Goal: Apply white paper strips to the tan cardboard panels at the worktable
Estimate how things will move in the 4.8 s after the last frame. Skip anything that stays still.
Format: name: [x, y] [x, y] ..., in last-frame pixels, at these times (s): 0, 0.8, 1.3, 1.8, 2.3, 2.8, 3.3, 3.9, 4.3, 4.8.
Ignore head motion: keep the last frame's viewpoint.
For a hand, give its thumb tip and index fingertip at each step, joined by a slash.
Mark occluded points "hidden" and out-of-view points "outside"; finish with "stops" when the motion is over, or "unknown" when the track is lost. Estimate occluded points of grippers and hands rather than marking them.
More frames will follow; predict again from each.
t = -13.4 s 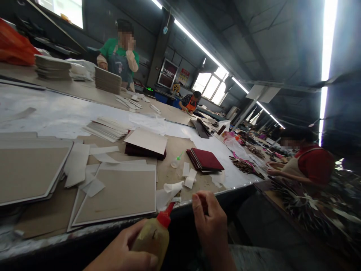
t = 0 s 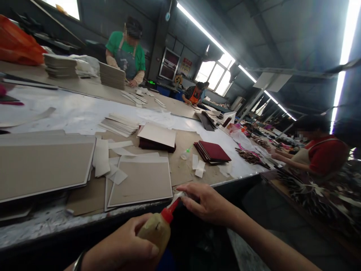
amber glue bottle with red nozzle: hidden [161, 221] [157, 222] [160, 215] [163, 208] [166, 187] [170, 175] [172, 190] [177, 195] [180, 193]
small clear bottle with green nozzle: [184, 155] [184, 155] [184, 155] [184, 155] [184, 155] [184, 155] [186, 154] [197, 173] [203, 180] [205, 179]
crumpled white paper strip: [178, 196] [178, 201] [179, 202] [175, 203] [180, 194] [179, 157] [178, 150] [179, 161] [185, 166] [189, 166]
right hand: [185, 198]/[176, 190] [186, 200]/[186, 204] [184, 196]/[177, 194] [182, 204]/[181, 203] [184, 192]/[186, 192] [194, 156]/[193, 158] [183, 152]/[185, 153] [196, 178]/[194, 170] [202, 184]/[200, 175] [205, 182]/[203, 174]

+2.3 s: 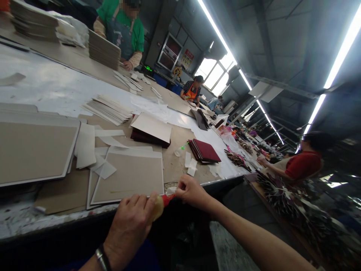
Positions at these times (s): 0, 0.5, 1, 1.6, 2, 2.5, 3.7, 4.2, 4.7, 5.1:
amber glue bottle with red nozzle: [155, 208] [160, 185] [165, 172] [166, 188] [171, 195] [174, 193] [176, 181] [176, 179] [177, 176] [179, 176]
small clear bottle with green nozzle: [178, 152] [178, 152] [180, 151] [192, 173] [197, 180] [198, 179] [194, 173] [195, 171] stops
crumpled white paper strip: [174, 193] [176, 154] [175, 147] [175, 159] [182, 164] [185, 164] [186, 156] [189, 154] [193, 153] [194, 155]
left hand: [144, 216]/[156, 196] [166, 178]/[164, 176] [174, 169]/[167, 166] [176, 183]/[172, 178] [182, 190]/[176, 185] [187, 187]/[179, 185] [183, 171]/[183, 177] [180, 166]/[184, 176] [181, 165]/[186, 171] [183, 165]/[189, 172]
right hand: [178, 192]/[181, 192] [190, 155]/[188, 157] [177, 148]/[179, 150] [191, 177]/[189, 169] [196, 184]/[194, 175] [198, 182]/[197, 174] [192, 175]/[192, 168] [194, 174]/[195, 166] [195, 174]/[197, 168] [197, 175]/[198, 170]

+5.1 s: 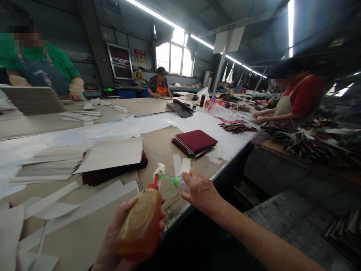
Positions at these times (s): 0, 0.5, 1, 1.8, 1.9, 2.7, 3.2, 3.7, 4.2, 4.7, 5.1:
amber glue bottle with red nozzle: [141, 224] [146, 223] [146, 224] [133, 221] [131, 221] [135, 264] outside outside outside outside outside
small clear bottle with green nozzle: [182, 184] [181, 185] [180, 188] [166, 163] [163, 162] [159, 169] stops
crumpled white paper strip: [160, 171] [160, 175] [160, 180] [153, 173] [151, 172] [149, 213] [153, 237] [149, 242] [159, 210] [148, 229] [153, 232]
left hand: [143, 200]/[161, 201] [147, 201]/[162, 202] [148, 204]/[160, 202] [132, 203]/[155, 203] [126, 205]/[154, 204] unknown
right hand: [183, 189]/[183, 181] [184, 190]/[183, 184] [183, 194]/[181, 188] [160, 166]/[163, 158] [157, 166]/[160, 159] [159, 218]/[145, 208] [167, 227]/[163, 237] [160, 236]/[156, 238] [161, 193]/[166, 205] [164, 205]/[169, 214] [157, 240]/[151, 219]

